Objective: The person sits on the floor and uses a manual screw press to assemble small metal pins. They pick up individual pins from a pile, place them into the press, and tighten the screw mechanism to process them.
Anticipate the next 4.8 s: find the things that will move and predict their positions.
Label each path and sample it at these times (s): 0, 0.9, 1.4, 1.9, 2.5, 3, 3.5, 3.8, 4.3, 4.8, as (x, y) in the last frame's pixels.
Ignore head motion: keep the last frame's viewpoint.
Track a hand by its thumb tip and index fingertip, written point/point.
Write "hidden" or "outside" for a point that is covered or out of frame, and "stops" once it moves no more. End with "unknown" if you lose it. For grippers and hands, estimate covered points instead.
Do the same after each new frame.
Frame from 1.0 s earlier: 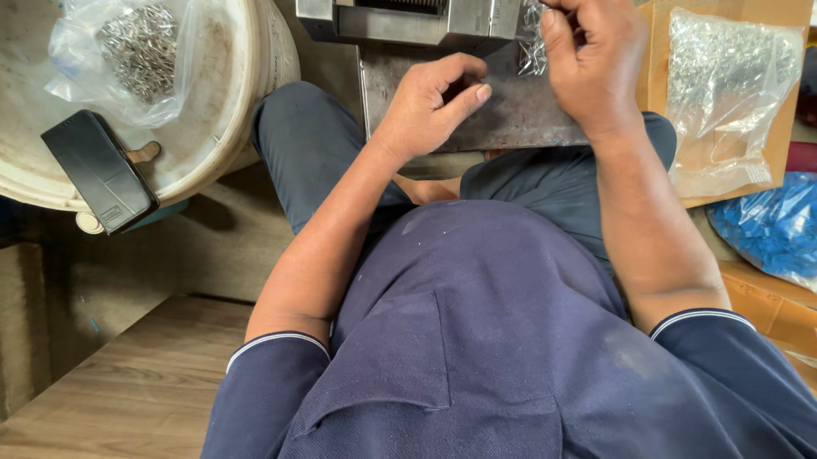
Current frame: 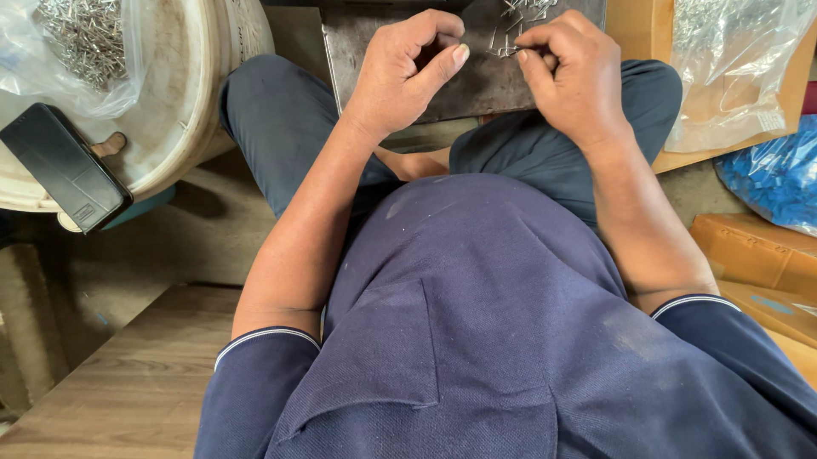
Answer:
small metal pin: (509, 51) (490, 38) (466, 42) (463, 39) (488, 29) (457, 50) outside outside outside hidden
left hand: (465, 51)/(458, 37) (471, 62)/(469, 23) (467, 54)/(468, 27) (462, 52)/(461, 38) (458, 44)/(456, 35) (454, 37)/(456, 41) (448, 36)/(453, 38) (452, 38)/(453, 41) (455, 44)/(453, 48) (463, 59)/(457, 44)
right hand: (529, 55)/(529, 49) (503, 38)/(503, 39) (478, 45)/(477, 48) (466, 45)/(478, 36) (492, 30)/(491, 18) (464, 58)/(464, 43) outside outside outside (457, 53)/(473, 40)

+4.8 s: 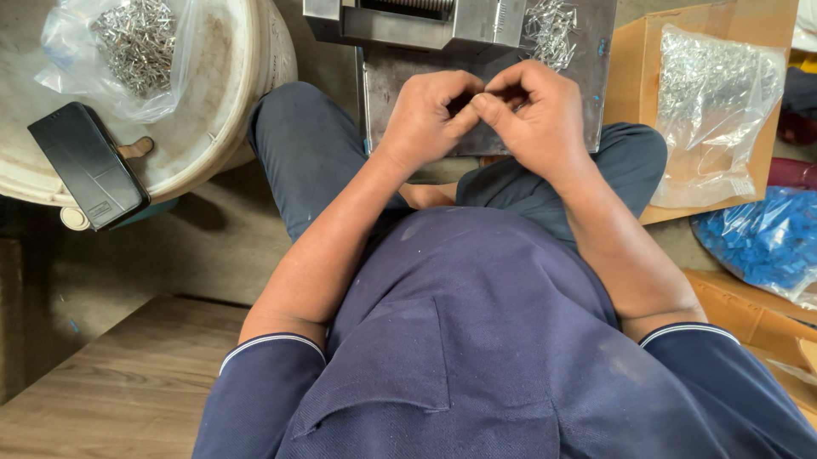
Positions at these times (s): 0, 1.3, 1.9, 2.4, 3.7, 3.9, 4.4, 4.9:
small metal pin: (476, 94) (500, 31) hidden hidden hidden hidden hidden hidden
left hand: (484, 104)/(480, 91) (488, 103)/(493, 49) (486, 102)/(483, 76) (487, 103)/(484, 83) stops
right hand: (480, 99)/(495, 89) (513, 32)/(513, 31) (554, 78)/(554, 70) (535, 106)/(544, 107) (524, 112)/(529, 113) (533, 109)/(536, 105) (520, 115)/(518, 112) (525, 113)/(520, 108)

